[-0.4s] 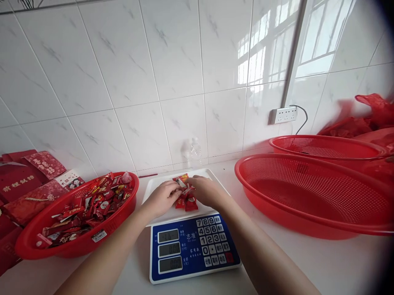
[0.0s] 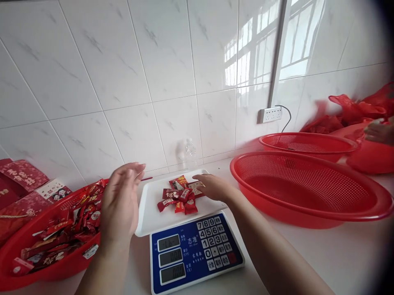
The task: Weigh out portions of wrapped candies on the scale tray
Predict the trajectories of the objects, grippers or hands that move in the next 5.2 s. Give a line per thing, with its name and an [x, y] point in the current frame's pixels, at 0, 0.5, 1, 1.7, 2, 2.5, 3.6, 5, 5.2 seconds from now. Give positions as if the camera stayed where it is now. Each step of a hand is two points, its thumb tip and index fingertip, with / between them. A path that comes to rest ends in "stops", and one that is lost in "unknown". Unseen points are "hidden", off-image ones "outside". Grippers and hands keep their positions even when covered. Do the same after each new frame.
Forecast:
cream and maroon snack packet: [197, 188] [203, 189] [169, 182] [114, 167] [104, 169] [172, 210] [173, 181] [196, 166] [232, 152]
left hand: [132, 171]/[138, 167] [145, 179]/[149, 177] [174, 188]/[176, 176] [118, 169]/[121, 166] [104, 169]/[110, 164] [172, 206]/[181, 195] [169, 188]/[171, 180] [170, 188]/[169, 179] [171, 190]/[170, 182]
right hand: [200, 187]/[193, 178] [202, 183]/[201, 184] [173, 182]/[181, 181] [157, 170]/[145, 164] [202, 132]/[206, 136] [170, 203]/[180, 201] [179, 184]/[177, 176] [200, 164]/[205, 168] [233, 154]/[233, 151]

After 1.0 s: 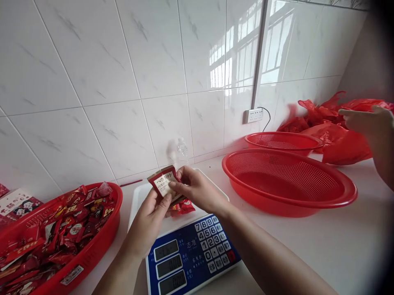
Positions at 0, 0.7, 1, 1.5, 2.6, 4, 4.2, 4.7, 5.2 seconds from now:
cream and maroon snack packet: [166, 184] [100, 171] [86, 174] [173, 216] [170, 183] [193, 165] [226, 150] hidden hidden
red perforated basket: [286, 182] [286, 182] [286, 182] [286, 182] [286, 182] [286, 182] [286, 182] [285, 181] [256, 177]
left hand: [172, 190]/[172, 177] [105, 174]/[109, 169] [86, 174]/[95, 168] [173, 211]/[181, 197] [167, 191]/[167, 182] [166, 191]/[164, 181] [168, 192]/[165, 185] [163, 191]/[160, 184] [174, 206]/[177, 195]
right hand: [170, 184]/[178, 182] [149, 172]/[135, 166] [196, 130]/[200, 134] [171, 209]/[180, 205] [177, 186]/[174, 177] [197, 164]/[202, 167] [228, 152]/[227, 149] [222, 173]/[222, 169] [204, 178]/[200, 170]

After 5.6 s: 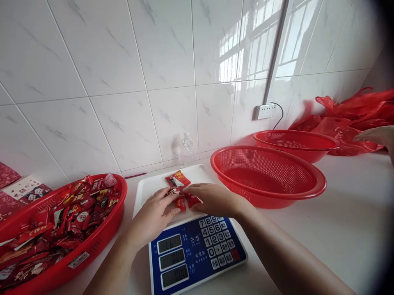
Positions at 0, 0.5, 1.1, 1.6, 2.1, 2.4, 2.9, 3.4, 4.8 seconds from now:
small red wrapped candy: [194, 201] [198, 176] hidden hidden hidden hidden hidden hidden hidden
dark red wrapped candy: hidden hidden hidden [166, 201] [167, 202] [169, 200] [172, 199] [172, 194] hidden
left hand: [179, 205]/[183, 191] [177, 208]/[183, 194] [175, 207]/[178, 192] [171, 206]/[175, 197] [174, 206]/[176, 200] [171, 206]/[177, 199] [166, 202]/[173, 202] [178, 192]/[179, 188] [178, 203]/[182, 193]
right hand: [193, 205]/[178, 195] [200, 175]/[197, 178] [185, 197]/[175, 192] [224, 162]/[219, 161] [175, 213]/[177, 206] [187, 200]/[183, 199] [225, 166]/[216, 159] [182, 193]/[179, 194] [203, 174]/[199, 166]

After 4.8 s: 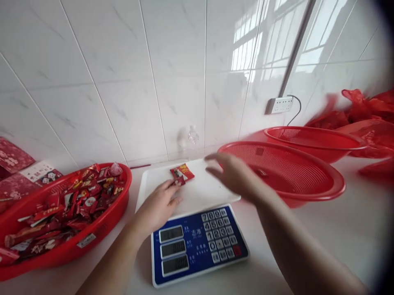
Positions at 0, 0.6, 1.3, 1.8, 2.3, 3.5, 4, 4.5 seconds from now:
red and yellow snack packet: [182, 173] [182, 173] [176, 175] [176, 180] [196, 183] hidden hidden hidden
left hand: [181, 195]/[186, 186] [175, 184]/[179, 188] [166, 177]/[168, 178] [171, 185]/[172, 174] [183, 187]/[182, 176] [124, 186]/[126, 182] [102, 205]/[97, 198] [93, 221]/[98, 208]
right hand: [208, 168]/[205, 159] [198, 190]/[184, 188] [173, 182]/[173, 173] [182, 182]/[178, 179] [204, 181]/[202, 179] [209, 182]/[203, 163] [203, 184]/[196, 163] [191, 203]/[176, 185]

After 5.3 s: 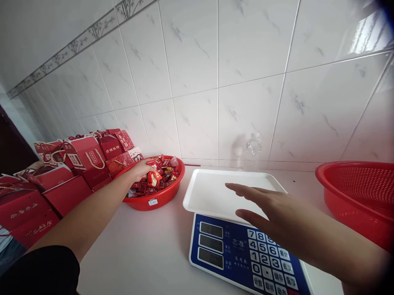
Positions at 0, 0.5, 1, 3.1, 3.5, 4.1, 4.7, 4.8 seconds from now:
pink and white candy packet: hidden hidden [246, 198] [243, 192] [241, 192] [241, 190] [248, 191] [250, 191]
dark red and gold candy: hidden hidden hidden hidden hidden hidden [234, 182] [251, 173]
red printed packet with pale back: hidden hidden hidden hidden hidden [141, 189] [200, 183] [215, 182]
small bright red candy packet: [153, 176] [158, 154] [227, 173] hidden hidden hidden hidden hidden
left hand: [160, 170]/[160, 162] [171, 160]/[169, 161] [236, 182]/[235, 180] unknown
right hand: [238, 208]/[225, 184] [238, 206]/[226, 183] [254, 192]/[246, 178] [243, 194]/[236, 186] [243, 196]/[235, 186] [245, 194]/[238, 183] [233, 174]/[234, 158] [246, 170]/[247, 153]

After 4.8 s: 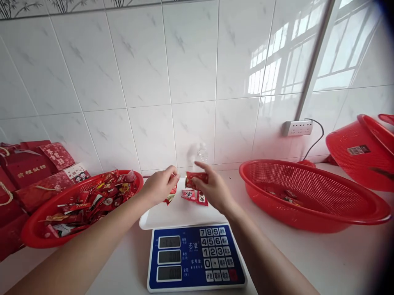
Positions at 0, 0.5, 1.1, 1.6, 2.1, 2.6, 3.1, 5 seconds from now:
dark red and gold candy: [196, 180] [208, 172] [207, 173] [206, 176] [203, 192] [195, 207] stops
red printed packet with pale back: [171, 193] [173, 198] [179, 194] [168, 183] [177, 196] [175, 196] [179, 178] [219, 160]
left hand: [177, 177]/[176, 181] [177, 175]/[173, 176] [185, 199]/[180, 193] [170, 176]/[170, 177] [182, 194]/[179, 186] [181, 202]/[181, 192] [184, 183]/[183, 173] unknown
right hand: [194, 178]/[194, 163] [209, 171]/[204, 159] [207, 173]/[201, 163] [207, 175]/[200, 166] [202, 189]/[196, 180] [195, 211]/[187, 193] [189, 179]/[190, 167] [220, 155]/[222, 158]

